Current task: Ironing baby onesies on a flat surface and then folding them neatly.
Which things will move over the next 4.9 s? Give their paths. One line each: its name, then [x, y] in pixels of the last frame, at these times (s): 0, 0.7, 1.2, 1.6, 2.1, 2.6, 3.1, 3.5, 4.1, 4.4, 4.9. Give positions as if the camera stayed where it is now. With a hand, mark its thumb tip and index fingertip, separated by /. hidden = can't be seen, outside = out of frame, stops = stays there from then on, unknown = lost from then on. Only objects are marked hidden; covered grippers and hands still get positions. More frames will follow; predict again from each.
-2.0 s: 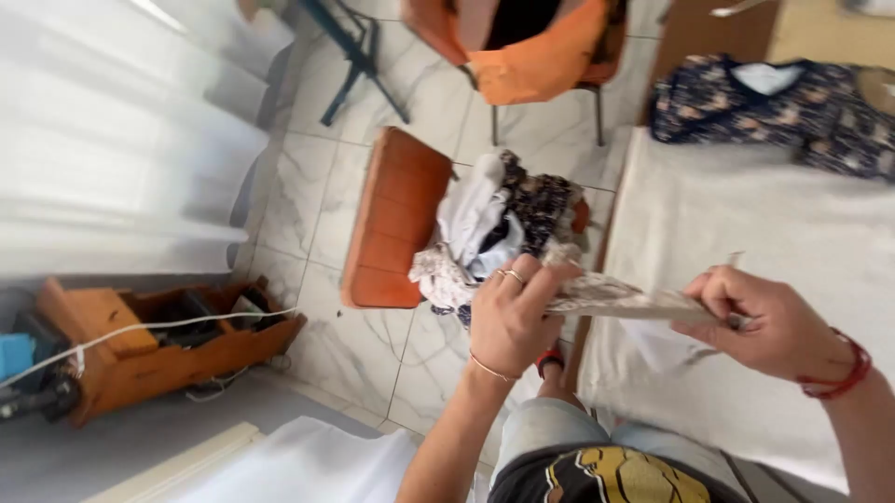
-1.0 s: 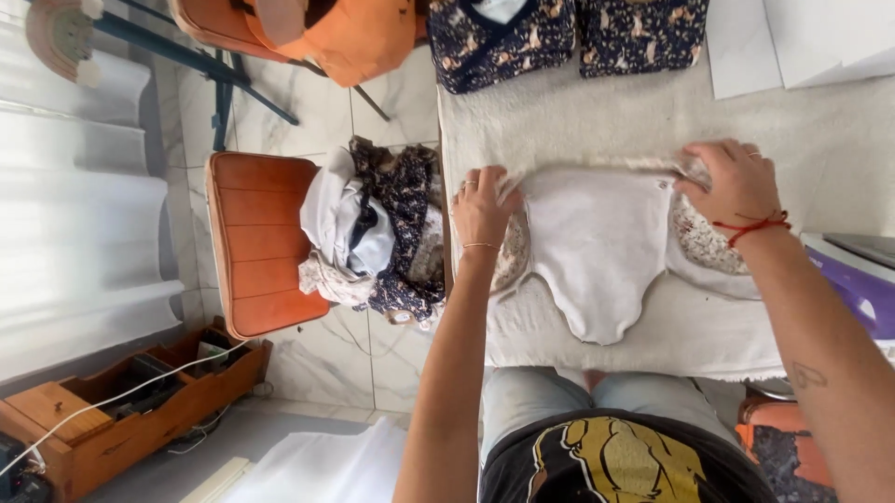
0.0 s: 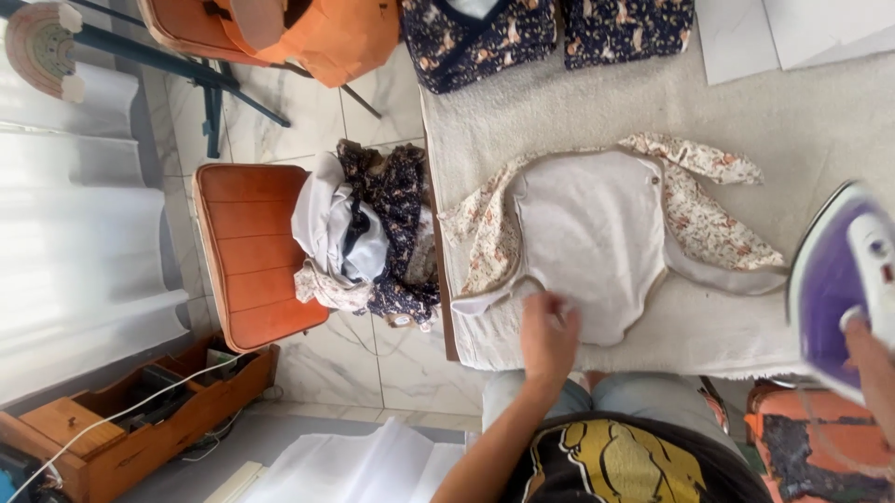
purple and white iron: [846, 286] [620, 229] [600, 253] [590, 264] [552, 283] [599, 270] [616, 251] [598, 212] [549, 270] [580, 247] [575, 308]
left hand: [574, 310]/[570, 309] [541, 283]/[535, 292] [555, 320]/[554, 328] [529, 333]/[527, 356] [493, 306]/[493, 317] [476, 307]/[475, 317] [475, 297]/[474, 308] [475, 278]/[475, 290] [455, 295]/[456, 309] [480, 304]/[469, 277] [505, 314]/[509, 314]
right hand: [854, 317]/[858, 313] [628, 245]/[641, 242] [608, 268]/[623, 257] [595, 273]/[621, 261] [541, 298]/[572, 311] [609, 263]/[610, 291] [613, 240]/[603, 283] [602, 195]/[593, 228] [519, 253]/[555, 280] [558, 245]/[598, 263] [548, 312]/[581, 324]

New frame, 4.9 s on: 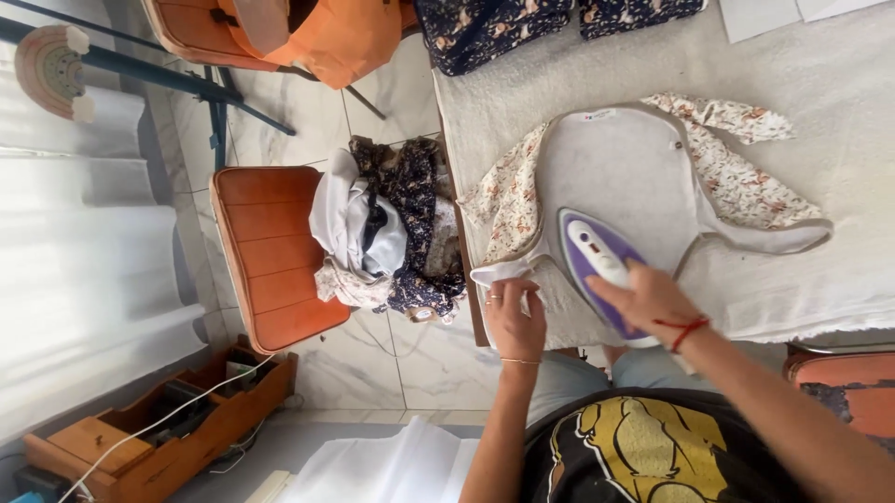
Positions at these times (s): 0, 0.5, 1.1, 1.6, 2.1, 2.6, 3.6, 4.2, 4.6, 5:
cream floral baby onesie: [618, 198] [627, 197] [617, 196] [608, 202] [650, 198] [644, 198] [628, 196] [636, 192] [626, 187] [622, 183]
purple and white iron: [606, 274] [635, 261] [597, 259] [688, 242] [795, 234] [871, 228] stops
left hand: [530, 292]/[535, 291] [507, 290]/[515, 290] [491, 284]/[497, 280] [483, 250]/[481, 250] [565, 226]/[541, 205] [639, 260]/[641, 251] [568, 141]/[571, 126] [606, 147]/[610, 148] [666, 252]/[654, 254] [539, 191]/[536, 185]
right hand: [576, 283]/[610, 294] [608, 261]/[631, 282] [572, 234]/[602, 262] [689, 253]/[696, 238] unknown

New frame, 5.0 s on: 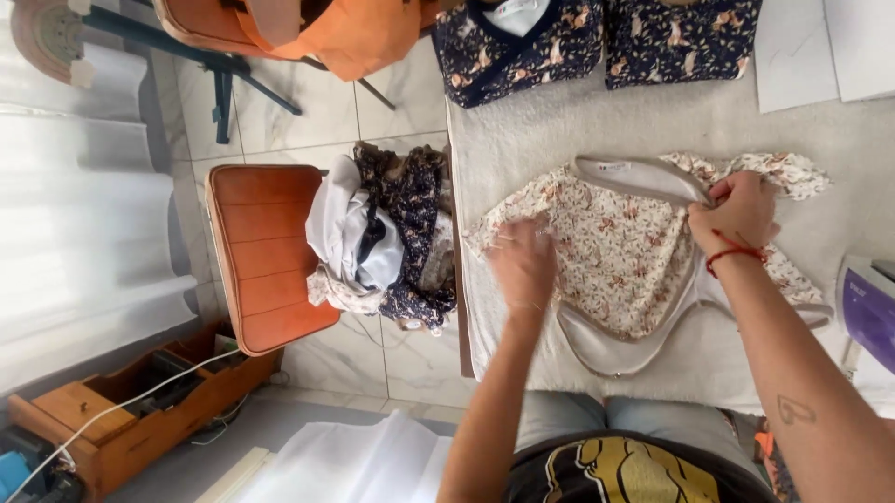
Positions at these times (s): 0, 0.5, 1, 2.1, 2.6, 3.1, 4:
cream floral baby onesie: [629, 254] [608, 254] [609, 258] [623, 271] [607, 267] [607, 267] [601, 261]
purple and white iron: [870, 305] [870, 305] [870, 305] [880, 343] [607, 238] [606, 309] [511, 276]
left hand: [543, 243]/[541, 237] [472, 203]/[461, 197] [542, 316]/[554, 312] [565, 303]/[556, 305] [540, 311]/[534, 313] [539, 313]/[528, 313] [444, 225]/[439, 224]
right hand: [706, 213]/[716, 203] [553, 236]/[547, 193] [617, 334]/[641, 285] [860, 365]/[854, 372] [584, 250]/[618, 236] [599, 332]/[636, 325] [500, 266]/[506, 292]

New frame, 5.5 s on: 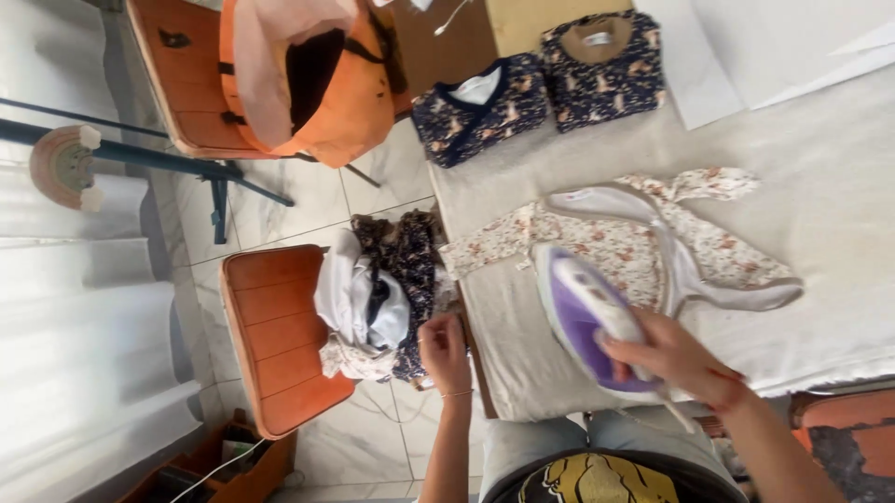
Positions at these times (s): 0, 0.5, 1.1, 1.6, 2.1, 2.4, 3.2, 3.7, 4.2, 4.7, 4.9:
cream floral baby onesie: [615, 258] [625, 259] [611, 269] [601, 272] [607, 271] [600, 262] stops
purple and white iron: [594, 319] outside [894, 281] [894, 281] [894, 281] [894, 281] [894, 281] [894, 281] [894, 281] [886, 239] [731, 234]
left hand: [453, 321]/[450, 318] [726, 261]/[700, 288] [562, 262]/[552, 258] [555, 295]/[553, 262] [603, 241]/[617, 228] [656, 226]/[666, 178] [663, 231]/[684, 187] [652, 234]/[696, 189] [742, 244]/[778, 192] [665, 284]/[679, 277] [607, 310]/[616, 305]
right hand: [602, 350]/[607, 348] [858, 303]/outside [829, 346]/[888, 352] [645, 308]/[641, 297] [736, 206]/[758, 199] [736, 184]/[759, 181] [773, 178]/[788, 172] [763, 196]/[813, 142] [809, 354]/[817, 349] [842, 285]/[874, 272] [730, 240]/[760, 234]

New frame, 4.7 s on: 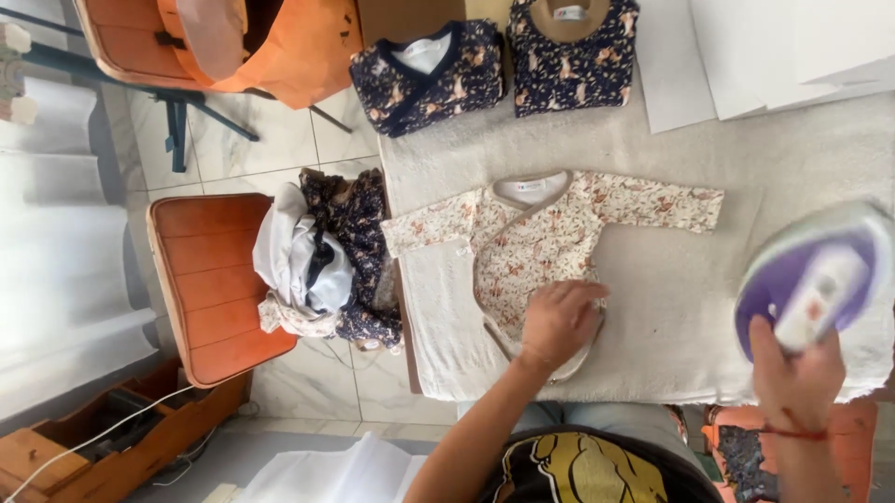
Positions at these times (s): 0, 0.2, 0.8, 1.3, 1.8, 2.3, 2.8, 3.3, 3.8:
purple and white iron: [814, 284] [667, 256] [725, 254] [781, 260] [763, 281] stops
left hand: [591, 299]/[606, 294] [530, 317]/[540, 313] [479, 309]/[472, 295] [473, 305]/[467, 304] [503, 324]/[494, 341] [506, 331]/[504, 334] [537, 366]/[525, 349] [528, 347]/[518, 344] [525, 351]/[510, 344]
right hand: [761, 323]/[796, 313] [663, 263]/[697, 258] [728, 248]/[754, 264] [779, 286]/[794, 273] [720, 345]/[759, 353] [547, 376]/[549, 372] [554, 350]/[555, 342] [555, 344]/[563, 338] [538, 349]/[544, 340]

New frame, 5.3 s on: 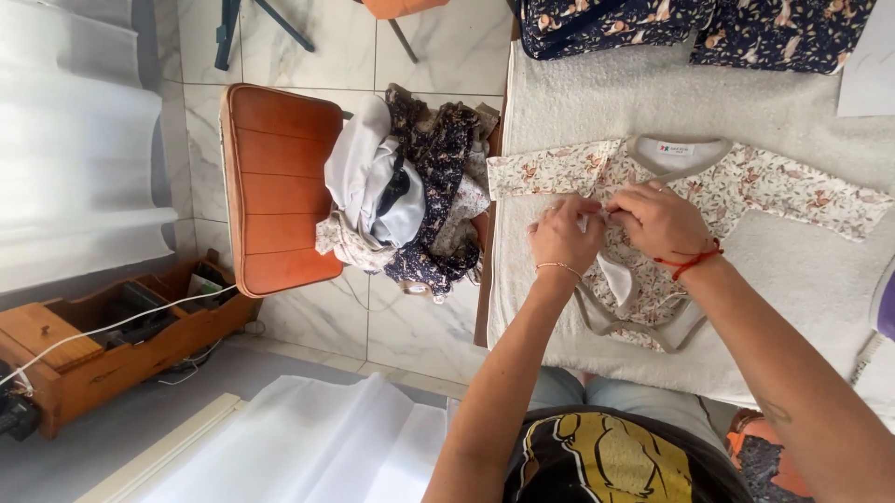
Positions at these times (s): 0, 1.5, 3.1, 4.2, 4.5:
cream floral baby onesie: [664, 235] [653, 237] [657, 258] [644, 257] [643, 261]
left hand: [596, 220]/[594, 215] [592, 258]/[581, 263] [435, 307]/[445, 314] [613, 362]/[613, 310] [565, 347]/[587, 312]
right hand: [612, 213]/[613, 213] [691, 304]/[695, 288] [863, 414]/[866, 359] [676, 381]/[662, 363] [605, 393]/[590, 390]

